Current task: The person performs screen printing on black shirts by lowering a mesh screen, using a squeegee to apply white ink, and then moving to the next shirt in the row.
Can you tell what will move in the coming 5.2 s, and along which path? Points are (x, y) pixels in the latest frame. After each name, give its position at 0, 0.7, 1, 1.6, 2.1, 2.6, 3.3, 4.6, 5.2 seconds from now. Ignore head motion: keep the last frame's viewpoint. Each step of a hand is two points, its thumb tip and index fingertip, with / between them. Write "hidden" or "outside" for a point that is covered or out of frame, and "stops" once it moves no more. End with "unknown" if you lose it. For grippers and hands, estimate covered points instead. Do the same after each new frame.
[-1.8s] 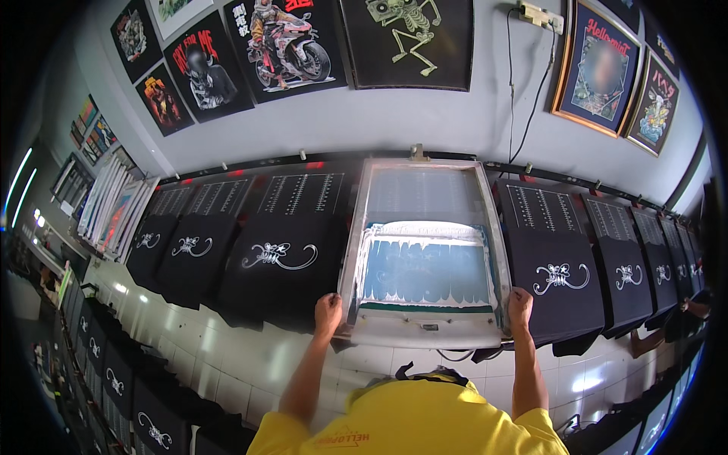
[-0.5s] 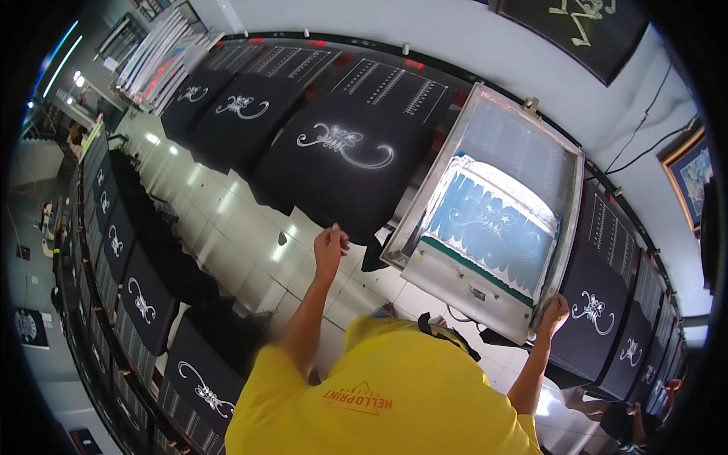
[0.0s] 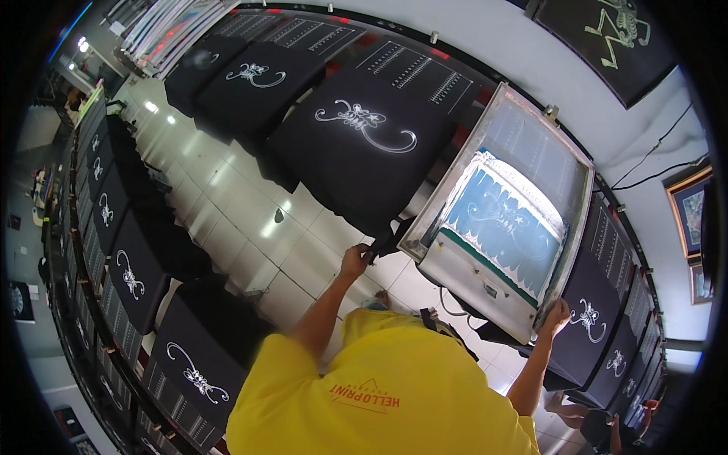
metal-handled squeegee with green blade: (482, 287) (482, 287) (482, 287) (482, 287) (482, 287) (485, 275) (519, 216) (498, 266) (491, 272)
left hand: (371, 254)/(370, 251) (391, 217)/(392, 212) (409, 208)/(405, 207) (406, 204)/(398, 208) (413, 211)/(407, 209) (454, 306)/(451, 309) (457, 302)/(457, 309) (459, 298)/(456, 306) (460, 296)/(457, 305)
right hand: (559, 301)/(558, 298) (553, 302)/(552, 298) (549, 304)/(549, 298) (547, 304)/(547, 300) (544, 300)/(554, 293) (504, 303)/(505, 285) (530, 241)/(538, 229) (517, 289)/(520, 281) (512, 291)/(514, 286)

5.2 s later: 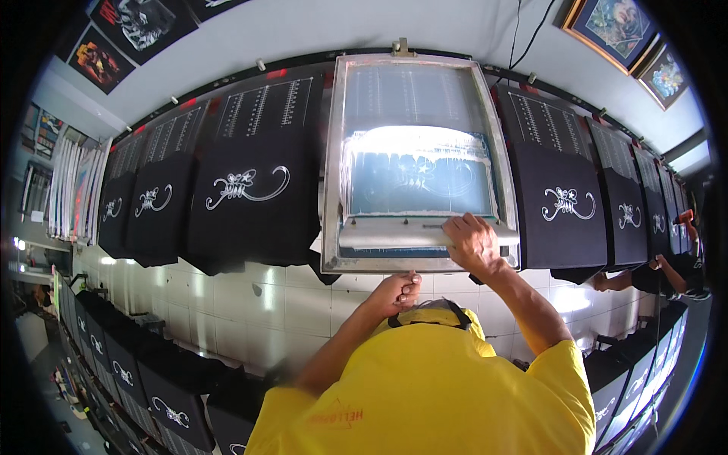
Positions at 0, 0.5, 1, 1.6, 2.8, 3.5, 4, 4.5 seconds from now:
metal-handled squeegee with green blade: (423, 235) (424, 239) (424, 238) (423, 241) (423, 183) (424, 249) (245, 251) (245, 251)
left hand: (415, 272)/(415, 282) (391, 270)/(388, 253) (354, 244)/(359, 234) (352, 243)/(359, 233) (351, 183)/(356, 173) (358, 272)/(364, 247) (322, 232)/(319, 229) (322, 227)/(322, 233)
right hand: (456, 239)/(453, 234) (456, 242)/(450, 234) (495, 243)/(492, 235) (493, 246)/(490, 238) (500, 190)/(500, 186) (469, 276)/(484, 249) (517, 224)/(516, 220) (521, 215)/(517, 229)

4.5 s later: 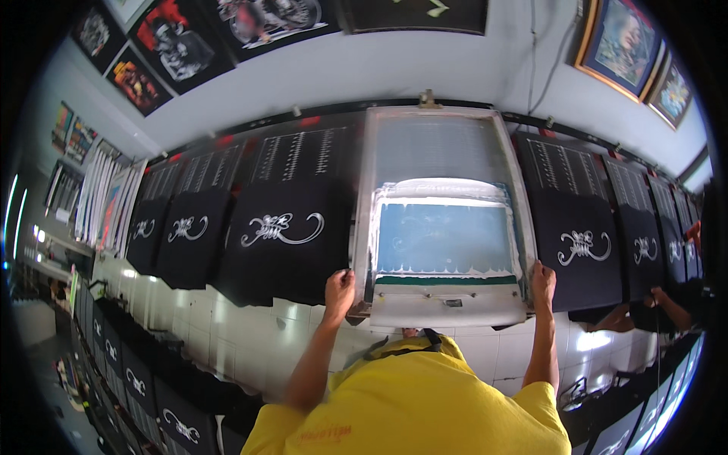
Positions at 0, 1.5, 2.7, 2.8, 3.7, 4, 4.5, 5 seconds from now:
aluminium-framed mesh printing screen: (441, 207) (307, 203) (303, 206) stops
metal-handled squeegee with green blade: (448, 303) (448, 303) (448, 303) (448, 303) (448, 303) (301, 290) (311, 275) (323, 209)
left hand: (353, 272)/(352, 278) (231, 259)/(234, 264) (230, 259)/(228, 267) (229, 258)/(229, 267) (217, 260)/(221, 260) (257, 318)/(268, 325) (286, 301)/(295, 312) (285, 306)/(282, 313)
right hand: (539, 263)/(536, 275) (390, 262)/(395, 272) (383, 266)/(386, 273) (382, 265)/(384, 271) (333, 277)/(336, 259) (296, 310)/(282, 286) (296, 283)/(290, 274) (316, 220)/(310, 210)

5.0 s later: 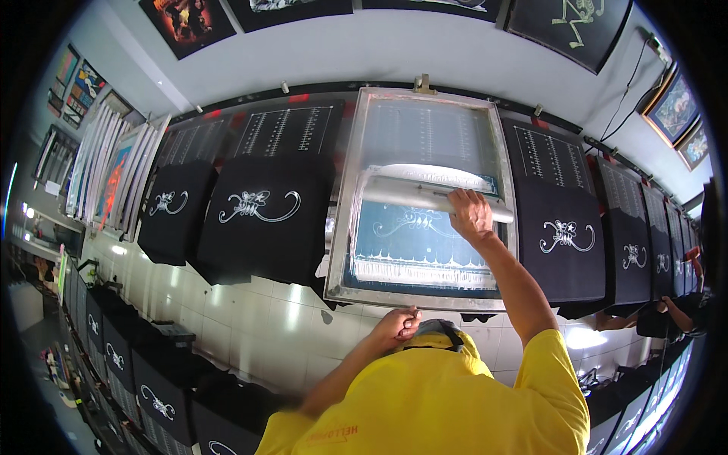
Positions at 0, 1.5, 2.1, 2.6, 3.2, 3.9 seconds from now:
metal-handled squeegee with green blade: (435, 198) (428, 274) (429, 280) (429, 278) (427, 286) (433, 192)
left hand: (415, 309)/(417, 318) (417, 308)/(414, 315) (402, 318)/(399, 291) (359, 285)/(365, 268) (358, 283)/(364, 275) (366, 190)/(369, 187)
right hand: (455, 211)/(454, 200) (454, 283)/(453, 276) (454, 286)/(452, 277) (490, 290)/(487, 280) (491, 299)/(488, 289) (489, 203)/(487, 197)

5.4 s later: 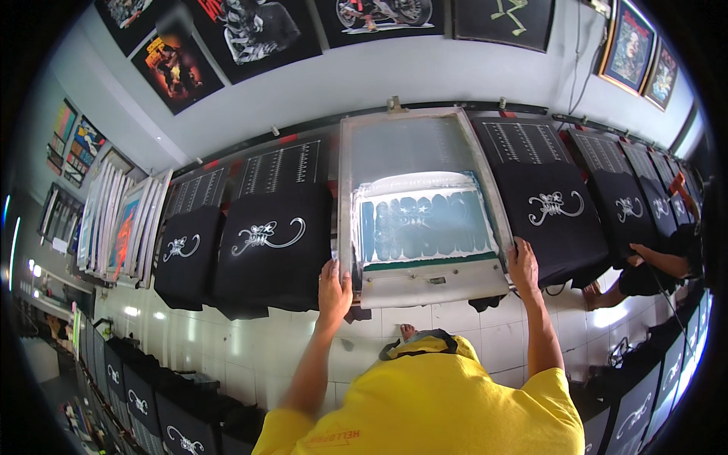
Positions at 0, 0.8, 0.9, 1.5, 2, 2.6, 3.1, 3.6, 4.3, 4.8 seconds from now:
aluminium-framed mesh printing screen: (419, 199) (417, 197) (414, 195) (320, 211) (286, 219) (287, 215) (288, 215) (288, 217) (286, 218) (280, 216)
metal-handled squeegee with green blade: (432, 281) (432, 281) (432, 281) (432, 281) (432, 281) (432, 281) (432, 281) (432, 281) (432, 281) (274, 293)
left hand: (351, 275)/(341, 262) (339, 266)/(339, 269) (335, 268)/(336, 271) (247, 281)/(251, 283) (223, 278)/(227, 281) (226, 273)/(229, 277) (228, 275)/(229, 280) (222, 273)/(223, 281) (221, 275)/(223, 284) (215, 283)/(217, 283)
right hand: (511, 249)/(516, 239) (517, 231)/(519, 246) (518, 233)/(520, 248) (430, 253)/(432, 263) (373, 256)/(378, 265) (369, 252)/(373, 261) (370, 253)/(374, 260) (364, 252)/(368, 257) (357, 254)/(363, 247) (293, 292)/(284, 277)

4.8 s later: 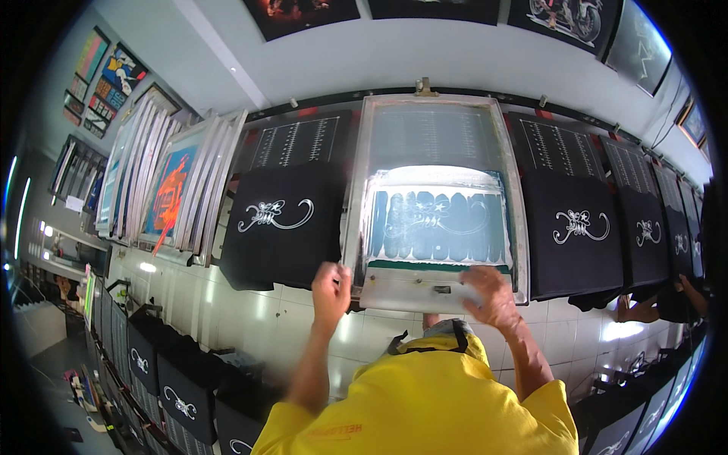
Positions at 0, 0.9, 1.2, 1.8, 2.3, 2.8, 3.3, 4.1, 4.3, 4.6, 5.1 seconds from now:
metal-handled squeegee with green blade: (435, 289) (440, 224) (441, 198) (439, 206) (439, 262) (438, 267) (436, 275) (437, 271) (436, 269) (437, 277) (437, 203)
left hand: (349, 273)/(348, 273) (428, 305)/(439, 315) (427, 307)/(430, 320) (425, 308)/(427, 318) (428, 309)/(424, 316) (428, 309)/(425, 316) (424, 306)/(426, 317) (370, 277)/(375, 263) (367, 276)/(374, 263) (369, 276)/(377, 266) (375, 202)/(378, 199)
right hand: (475, 291)/(470, 274) (462, 237)/(461, 226) (457, 206)/(456, 195) (460, 214)/(460, 202) (466, 271)/(463, 262) (463, 277)/(460, 272) (465, 281)/(462, 276) (500, 279)/(499, 273) (500, 281)/(500, 272) (500, 281)/(497, 270) (498, 208)/(497, 203)

